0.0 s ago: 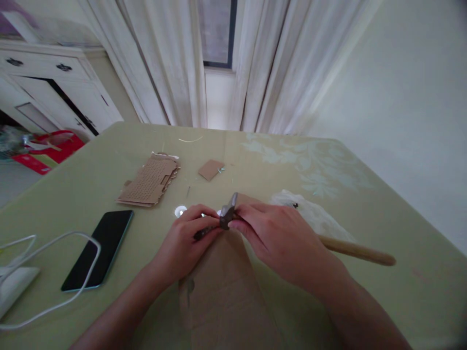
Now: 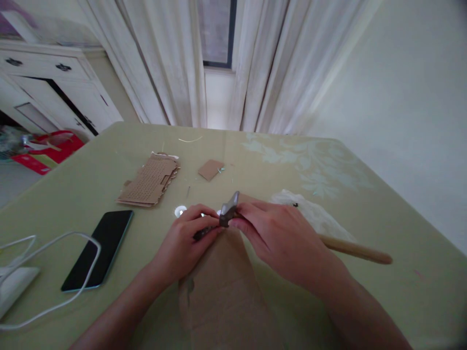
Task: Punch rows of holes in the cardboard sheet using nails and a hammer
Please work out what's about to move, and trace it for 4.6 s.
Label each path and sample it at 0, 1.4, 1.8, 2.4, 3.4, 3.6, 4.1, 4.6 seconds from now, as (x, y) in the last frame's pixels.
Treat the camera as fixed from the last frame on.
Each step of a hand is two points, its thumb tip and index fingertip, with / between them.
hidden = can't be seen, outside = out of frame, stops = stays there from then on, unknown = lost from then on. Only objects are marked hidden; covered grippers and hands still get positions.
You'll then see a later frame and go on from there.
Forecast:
wooden-handled hammer: (298, 232) (311, 234) (312, 236) (307, 233) (305, 233) (304, 232) (305, 233) (313, 227)
small metal nail: (188, 192) hidden (189, 202) (226, 223) (228, 226) stops
left hand: (219, 226)/(224, 231) (190, 204)/(193, 202) (186, 203)/(192, 201) (217, 217)/(218, 216) (220, 225)/(225, 223) (220, 226)/(224, 224) (220, 226)/(225, 226) (223, 228)/(225, 228)
right hand: (234, 218)/(235, 221) (237, 229)/(244, 232) (239, 229)/(247, 234) (239, 227)/(247, 232) (237, 226)/(243, 231) (238, 226)/(242, 231) (238, 226)/(242, 230) (242, 214)/(246, 219)

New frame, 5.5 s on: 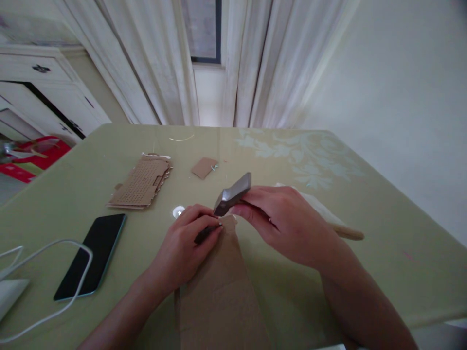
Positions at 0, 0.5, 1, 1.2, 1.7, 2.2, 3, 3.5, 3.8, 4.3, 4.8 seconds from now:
wooden-handled hammer: (290, 212) (289, 218) (287, 213) (289, 205) (293, 208) (286, 213) (274, 224) (277, 227) stops
large cardboard sheet: (217, 287) (217, 286) (218, 285) (218, 285) (220, 284) (223, 282) (217, 290) (223, 258) (222, 254) (225, 254) (226, 251)
left hand: (217, 226)/(222, 227) (226, 235)/(223, 216) (226, 234)/(221, 211) (223, 228)/(222, 216) (214, 219)/(220, 217) (204, 211)/(216, 209) (219, 227)/(224, 217) (200, 196)/(218, 208) (189, 197)/(212, 209) (201, 203)/(217, 209) (212, 209)/(218, 202)
right hand: (232, 208)/(228, 212) (228, 219)/(228, 223) (228, 214)/(230, 221) (243, 192)/(240, 198) (246, 199)/(245, 195) (244, 200)/(246, 197) (245, 203)/(245, 200) (249, 216)/(244, 202) (251, 231)/(246, 216) (251, 229)/(248, 221) (257, 229)/(252, 222)

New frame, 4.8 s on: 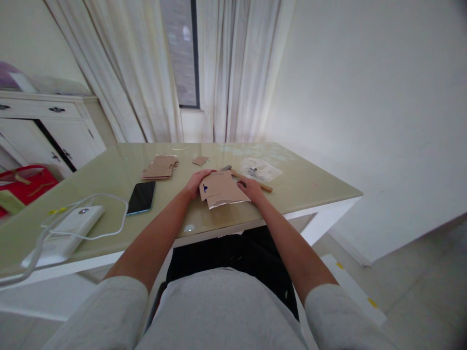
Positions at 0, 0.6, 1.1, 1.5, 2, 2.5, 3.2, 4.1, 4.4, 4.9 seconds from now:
left hand: (212, 169)/(214, 170) (207, 166)/(214, 172) (198, 158)/(209, 164) (205, 259)/(220, 252) (201, 301)/(215, 277) (212, 290)/(210, 282) (204, 302)/(204, 292) unknown
right hand: (238, 184)/(236, 184) (238, 183)/(237, 185) (240, 177)/(238, 180) (255, 272)/(243, 249) (260, 311)/(250, 287) (247, 294)/(256, 292) (256, 303)/(258, 298) outside/(238, 301) outside/(232, 304) (272, 342)/(233, 296)

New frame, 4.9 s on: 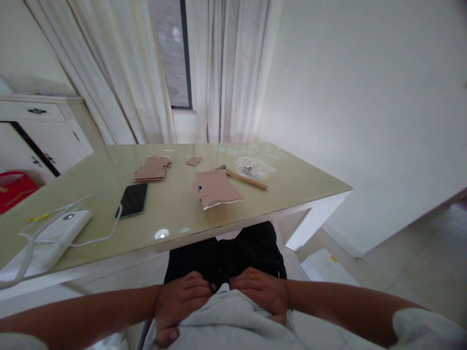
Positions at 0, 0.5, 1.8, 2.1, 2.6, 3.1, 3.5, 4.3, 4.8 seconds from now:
left hand: (176, 344)/(214, 303) (170, 349)/(213, 304) (177, 338)/(216, 302) (183, 340)/(216, 300) (202, 255)/(201, 261) (197, 245)/(192, 261) stops
right hand: (272, 339)/(232, 295) (269, 332)/(235, 301) (265, 335)/(238, 302) (265, 326)/(234, 291) (251, 225)/(249, 232) (245, 231)/(244, 238) stops

